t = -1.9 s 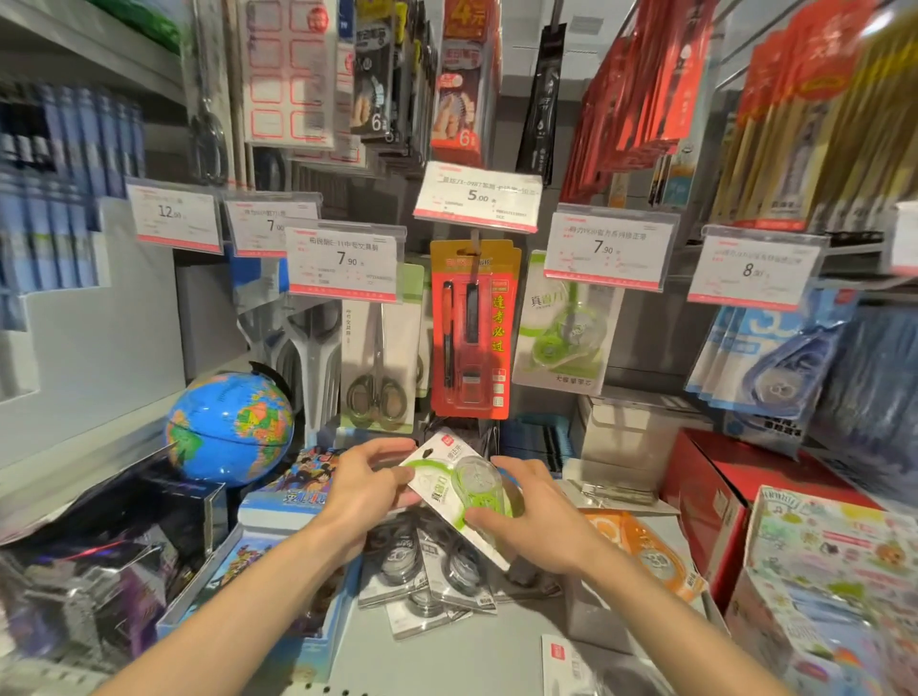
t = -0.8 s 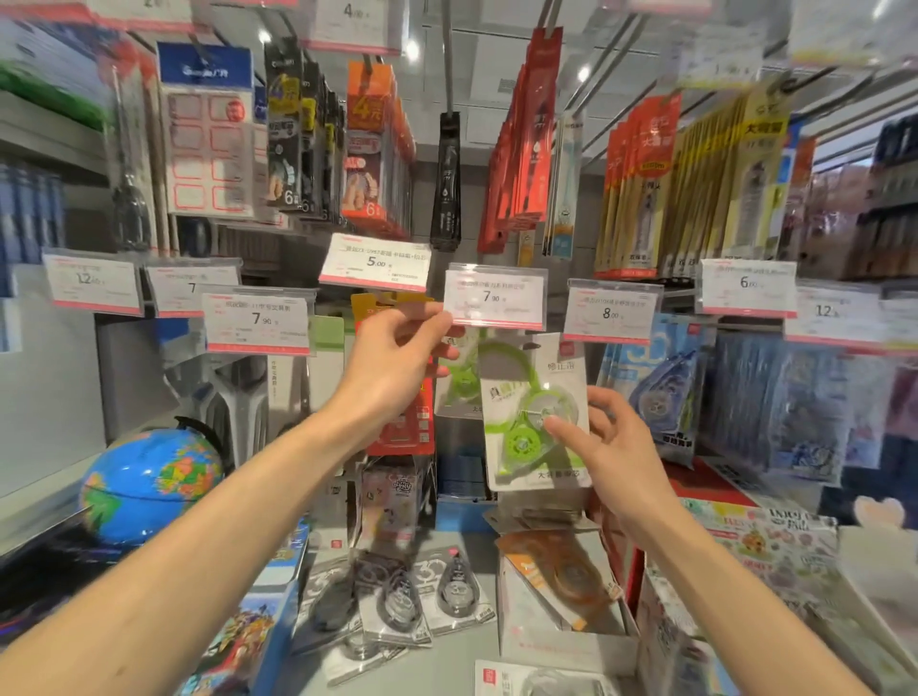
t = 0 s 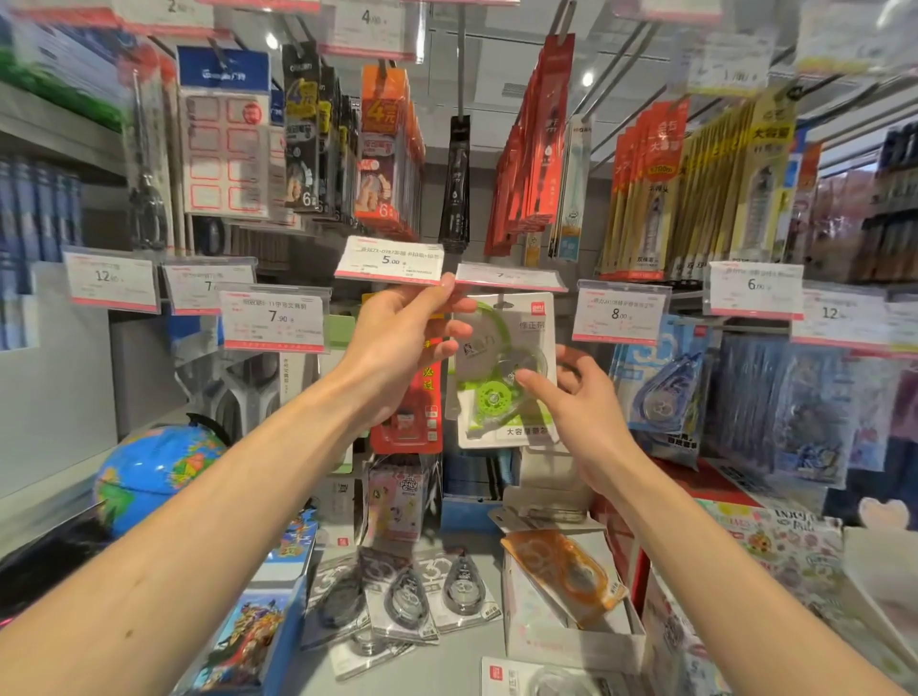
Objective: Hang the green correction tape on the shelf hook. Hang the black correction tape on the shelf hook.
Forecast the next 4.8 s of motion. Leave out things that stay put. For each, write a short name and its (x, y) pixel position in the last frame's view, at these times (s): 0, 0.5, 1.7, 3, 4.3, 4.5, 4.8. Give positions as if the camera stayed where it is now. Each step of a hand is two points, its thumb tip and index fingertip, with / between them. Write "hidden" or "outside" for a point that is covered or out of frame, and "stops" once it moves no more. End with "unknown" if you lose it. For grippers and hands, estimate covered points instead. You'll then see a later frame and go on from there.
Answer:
green correction tape pack: (505, 370) (499, 375) (486, 357) stops
black correction tape pack: (400, 596) (400, 596) (400, 596) (450, 542) (702, 426) (701, 417) (677, 399)
7.90 price tag: (509, 277) (506, 295) stops
8.90 price tag: (620, 313) (620, 313) (620, 313) (620, 313) (620, 313) (621, 311) (644, 296)
left hand: (451, 278)/(465, 288) (449, 301)/(465, 306) (371, 506)/(379, 495) (420, 541)/(419, 511) (590, 355)/(577, 346) (586, 339)/(589, 343) (612, 307)/(624, 314)
right hand: (519, 373)/(546, 349) (516, 379)/(536, 357) (471, 492)/(482, 478) (438, 551)/(458, 521) (728, 440)/(720, 420) (728, 431)/(721, 407) (700, 419)/(700, 394)

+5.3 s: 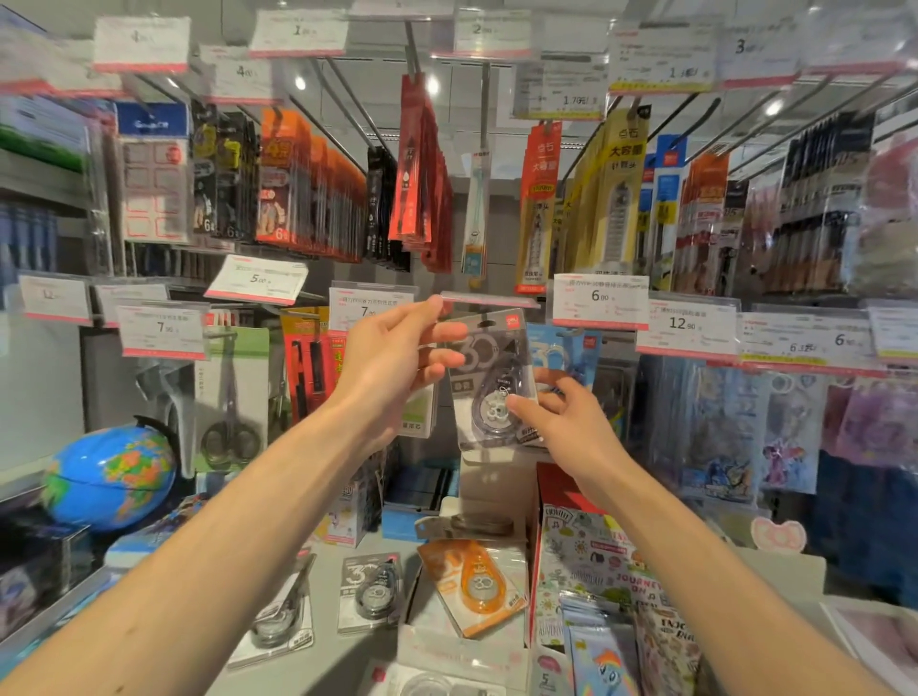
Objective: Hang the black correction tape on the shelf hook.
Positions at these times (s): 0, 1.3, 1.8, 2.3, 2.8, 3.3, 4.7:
black correction tape pack: (493, 380) (481, 395) (477, 389) (461, 391) stops
black correction tape pack: (287, 599) (287, 599) (287, 599) (287, 599) (287, 599) (307, 594) (389, 568)
8.90 price tag: (488, 300) (483, 324) stops
left hand: (441, 299)/(453, 304) (465, 407)/(449, 357) (456, 405)/(451, 350) (446, 429)/(439, 389) (288, 555)/(289, 525) (251, 585)/(256, 556) (287, 578)/(290, 529)
right hand: (508, 390)/(523, 370) (479, 413)/(521, 356) (482, 432)/(498, 384) (483, 444)/(507, 387) (393, 536)/(424, 503) (287, 560)/(291, 596) (357, 579)/(355, 547)

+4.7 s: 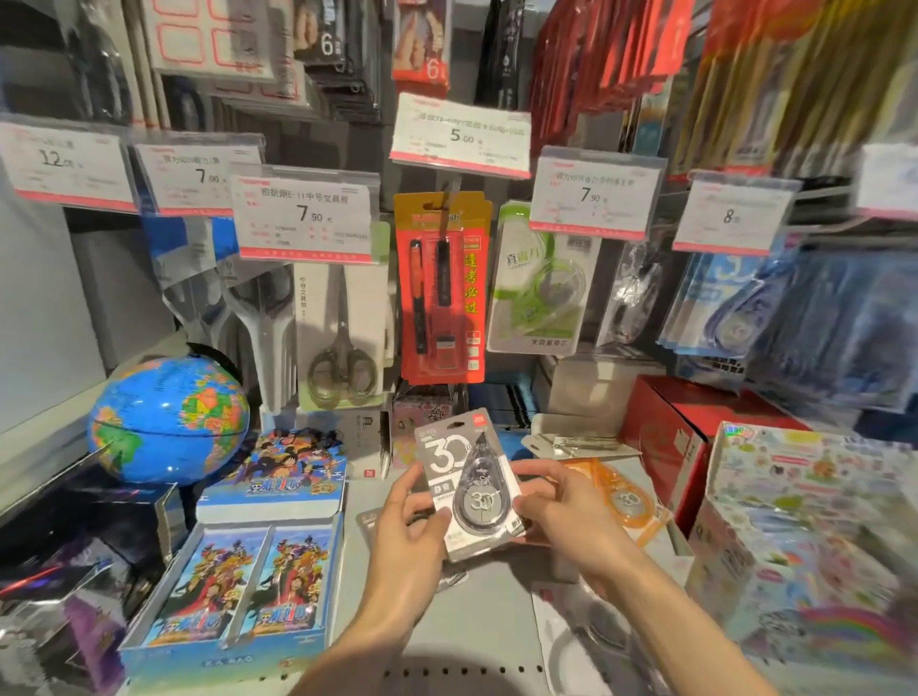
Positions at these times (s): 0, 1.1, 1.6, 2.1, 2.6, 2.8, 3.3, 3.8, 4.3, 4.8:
black correction tape pack: (470, 484) (788, 362) (812, 332) (755, 294) (720, 291) (711, 302) (670, 306) (650, 299) (635, 299) (635, 299)
8.90 price tag: (733, 215) (733, 215) (733, 215) (767, 180) (755, 187) (746, 200) (725, 215) stops
left hand: (439, 516)/(422, 463) (693, 355)/(686, 333) (707, 223)/(708, 235) (747, 162)/(746, 197) (735, 173)/(731, 203) (723, 206)/(731, 223) (655, 332)/(638, 296) (622, 329)/(624, 249) (625, 360)/(605, 313) (439, 480)/(423, 450)
right hand: (523, 511)/(508, 477) (785, 413)/(815, 325) (805, 388)/(850, 297) (754, 345)/(795, 255) (717, 337)/(759, 251) (711, 344)/(750, 258) (704, 329)/(708, 277) (679, 331)/(683, 290) (695, 360)/(695, 314) (596, 463)/(593, 427)

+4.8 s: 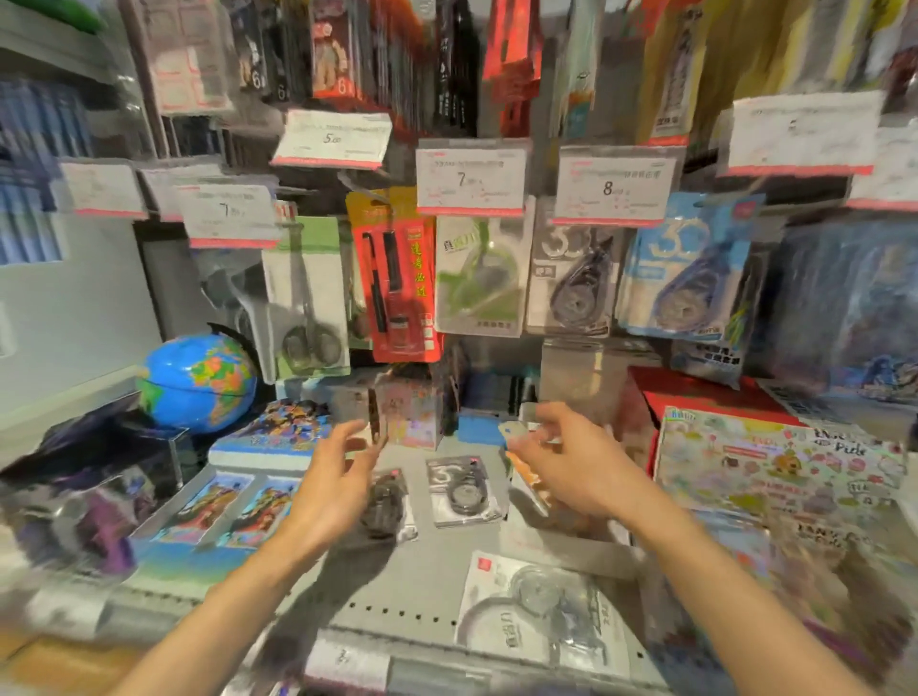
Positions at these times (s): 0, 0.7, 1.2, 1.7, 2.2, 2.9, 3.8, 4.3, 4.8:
black correction tape pack: (383, 508) (379, 512) (395, 494) (452, 448) (646, 382) (699, 333) (621, 267) (603, 284) (583, 284)
8.90 price tag: (615, 187) (615, 187) (615, 187) (615, 187) (615, 187) (615, 187) (626, 158) (613, 188) (613, 188)
left hand: (372, 442)/(369, 416) (346, 507)/(349, 473) (348, 501)/(351, 462) (411, 454)/(399, 409) (630, 382)/(621, 323) (568, 232)/(569, 223) (572, 160)/(582, 176) (551, 266)/(555, 264) (563, 306)/(554, 256)
right hand: (511, 436)/(530, 406) (377, 503)/(399, 527) (397, 497)/(412, 474) (470, 450)/(474, 417) (686, 423)/(712, 348) (705, 388)/(774, 291) (623, 309)/(676, 208) (598, 320)/(653, 224) (619, 311)/(629, 256)

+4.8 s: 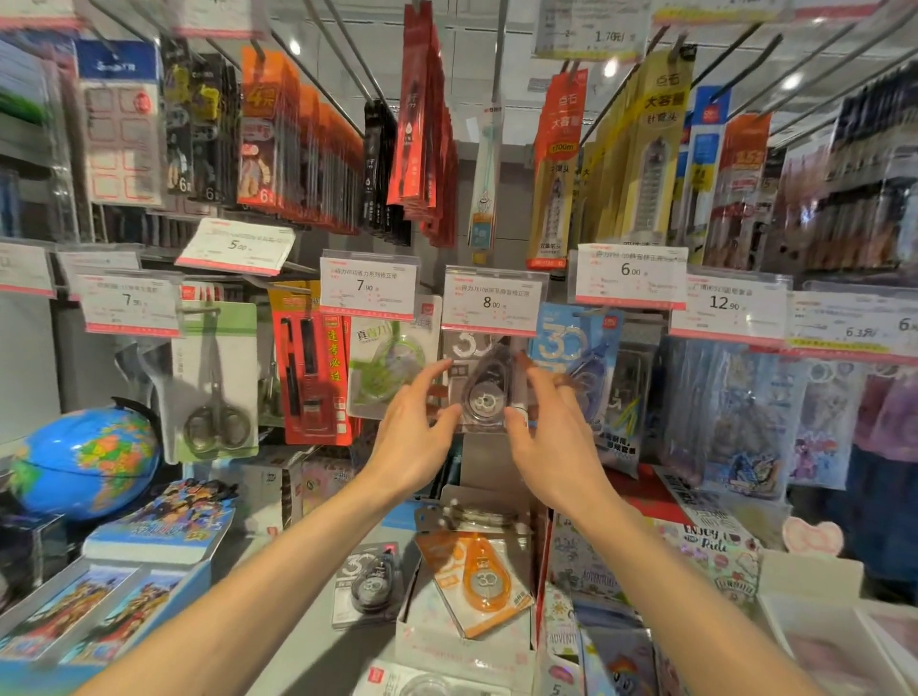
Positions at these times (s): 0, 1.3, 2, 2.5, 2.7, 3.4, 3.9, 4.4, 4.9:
black correction tape pack: (366, 584) (366, 584) (351, 571) (309, 544) (324, 529) (571, 458) (577, 411) (504, 365) (488, 380)
8.90 price tag: (492, 303) (492, 303) (492, 303) (492, 303) (492, 303) (492, 303) (495, 286) (501, 275) (495, 297)
left hand: (460, 400)/(455, 352) (295, 570)/(312, 538) (258, 624)/(280, 595) (279, 523)/(289, 512) (291, 508)/(299, 499) (510, 427)/(512, 408) (450, 290)/(464, 307) (449, 270)/(458, 299) (439, 319)/(447, 330)
right hand: (509, 407)/(519, 356) (361, 556)/(377, 537) (335, 587)/(360, 543) (279, 579)/(305, 493) (288, 572)/(333, 478) (565, 522)/(607, 417) (567, 464)/(611, 365) (492, 405)/(541, 321) (470, 407)/(524, 346)

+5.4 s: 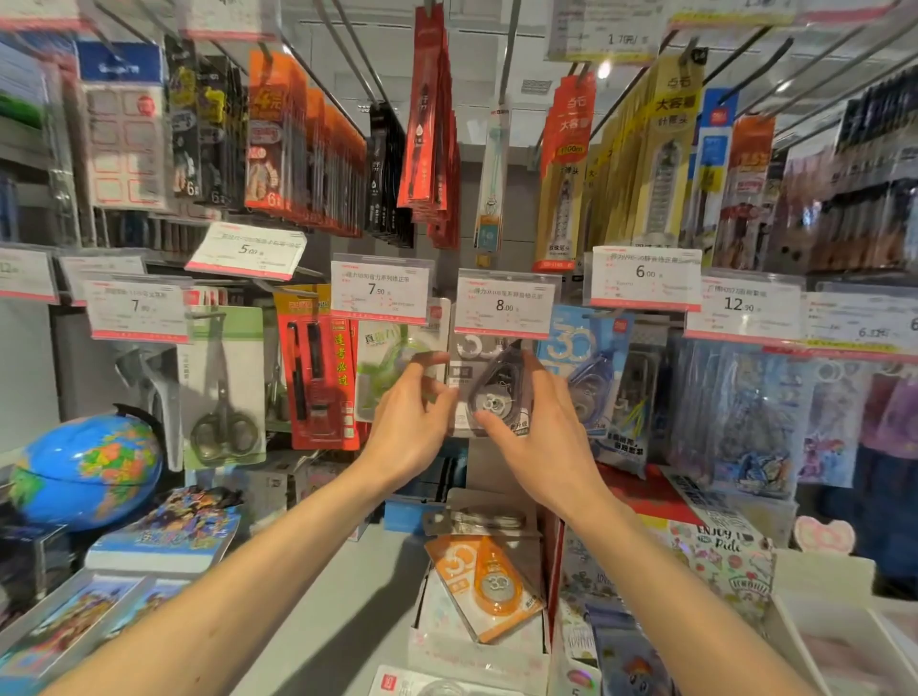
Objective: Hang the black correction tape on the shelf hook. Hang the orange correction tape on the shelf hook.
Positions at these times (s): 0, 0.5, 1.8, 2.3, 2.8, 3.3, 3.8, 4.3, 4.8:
black correction tape pack: (491, 382) (491, 382) (466, 387) (466, 387) (466, 387) (466, 387) (466, 387) hidden hidden
grey correction tape on white card: (442, 685) (442, 685) outside (376, 613) (463, 506) (576, 432) (521, 379) (502, 387) (499, 387)
8.90 price tag: (505, 304) (505, 304) (505, 304) (505, 304) (505, 304) (510, 299) (514, 280) (511, 298) (506, 304)
left hand: (455, 383)/(453, 354) (454, 391)/(450, 359) outside/(379, 658) (310, 565)/(326, 560) (406, 430)/(422, 426) (454, 318)/(468, 324) (457, 272)/(473, 296) (455, 309)/(473, 327) (474, 400)/(457, 349)
right hand: (480, 410)/(517, 365) (485, 410)/(517, 377) outside (337, 623)/(387, 555) (468, 509)/(478, 484) (600, 433)/(605, 411) (544, 376)/(560, 355) (523, 380)/(543, 362) (519, 391)/(554, 338)

